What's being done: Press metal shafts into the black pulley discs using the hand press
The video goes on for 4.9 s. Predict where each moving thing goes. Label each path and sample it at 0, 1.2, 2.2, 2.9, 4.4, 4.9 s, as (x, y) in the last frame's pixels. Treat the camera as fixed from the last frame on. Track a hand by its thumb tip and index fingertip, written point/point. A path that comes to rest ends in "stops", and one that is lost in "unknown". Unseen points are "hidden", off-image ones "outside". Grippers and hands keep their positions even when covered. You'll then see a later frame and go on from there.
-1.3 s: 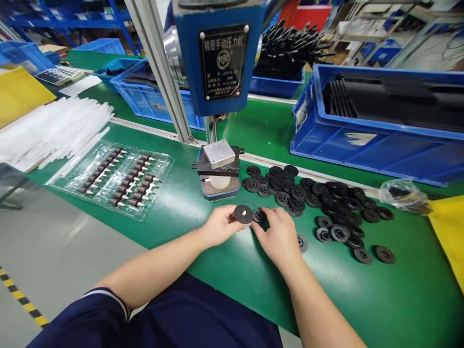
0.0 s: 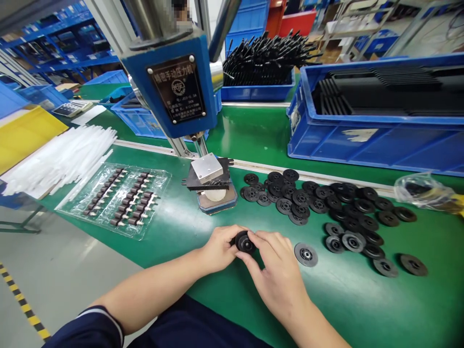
brown roller shaft with black disc: (240, 240) (240, 237) (199, 212) (196, 158) (197, 154) (197, 154)
small black pulley disc: (246, 242) (245, 239) (214, 225) hidden hidden hidden
left hand: (246, 247)/(253, 238) (243, 245)/(249, 238) (215, 220)/(210, 204) (206, 157)/(207, 150) (206, 156)/(208, 149) (207, 156)/(207, 154)
right hand: (244, 251)/(248, 235) (242, 248)/(246, 232) (268, 222)/(259, 221) (251, 198)/(258, 184) unknown

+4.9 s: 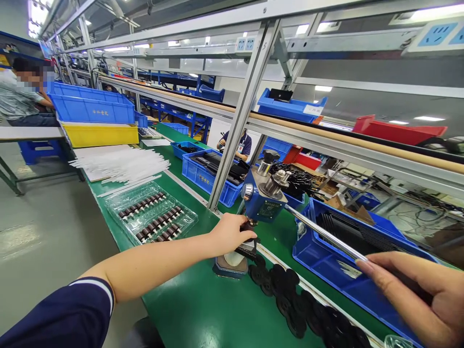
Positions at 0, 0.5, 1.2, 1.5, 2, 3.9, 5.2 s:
brown roller shaft with black disc: (248, 228) (247, 229) (245, 231) (245, 231) (244, 231) (255, 290) (241, 299)
small black pulley disc: hidden hidden hidden hidden hidden (264, 302) (249, 304)
press lever with red knob: hidden (324, 252) (307, 254) (305, 254) (294, 251) (283, 184) (283, 184)
left hand: (257, 235)/(253, 231) (256, 235)/(251, 233) (256, 237)/(251, 232) (255, 237)/(250, 231) (255, 238)/(249, 232) (267, 305)/(258, 288) (246, 307)/(250, 299)

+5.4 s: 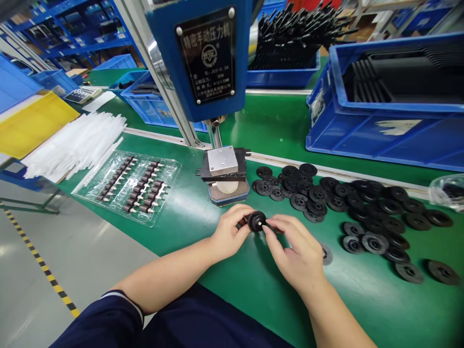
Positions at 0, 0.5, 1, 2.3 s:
right hand: (268, 230)/(267, 223) (267, 231)/(266, 230) (272, 228)/(270, 224) (281, 229)/(276, 223)

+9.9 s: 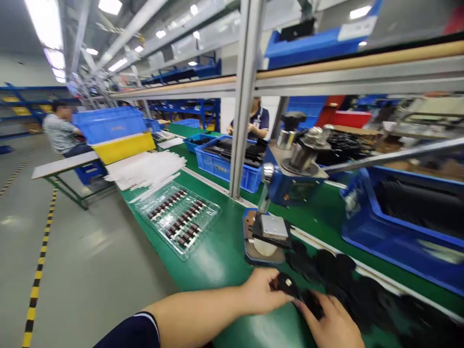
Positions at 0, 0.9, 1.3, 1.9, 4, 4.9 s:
brown roller shaft with black disc: (285, 284) (285, 290) (289, 297) (281, 300) (275, 300) (282, 294)
small black pulley disc: (313, 304) (307, 304) (306, 302) (291, 306) (283, 307) (291, 299)
left hand: (299, 305)/(289, 295) (297, 307)/(290, 301) (300, 312)/(294, 300) (292, 314)/(298, 311) (291, 317)/(285, 302) (298, 318)/(292, 293)
right hand: (298, 300)/(307, 294) (300, 302)/(309, 298) (304, 306)/(307, 287) (291, 314)/(293, 294) (274, 315)/(291, 294) (327, 295)/(313, 305)

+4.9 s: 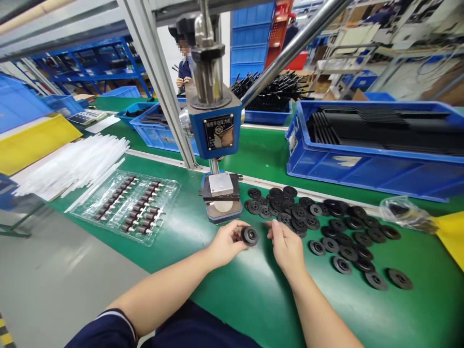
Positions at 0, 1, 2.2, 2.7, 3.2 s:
press lever with red knob: (294, 50) (294, 50) hidden hidden (326, 172)
brown roller shaft with black disc: (243, 235) (204, 185) (214, 169) (212, 170) (212, 173)
small black pulley disc: (250, 236) (217, 188) hidden hidden hidden
left hand: (256, 247)/(251, 231) (213, 197)/(208, 181) (223, 174)/(224, 170) (224, 175)/(224, 172) (223, 175)/(223, 175)

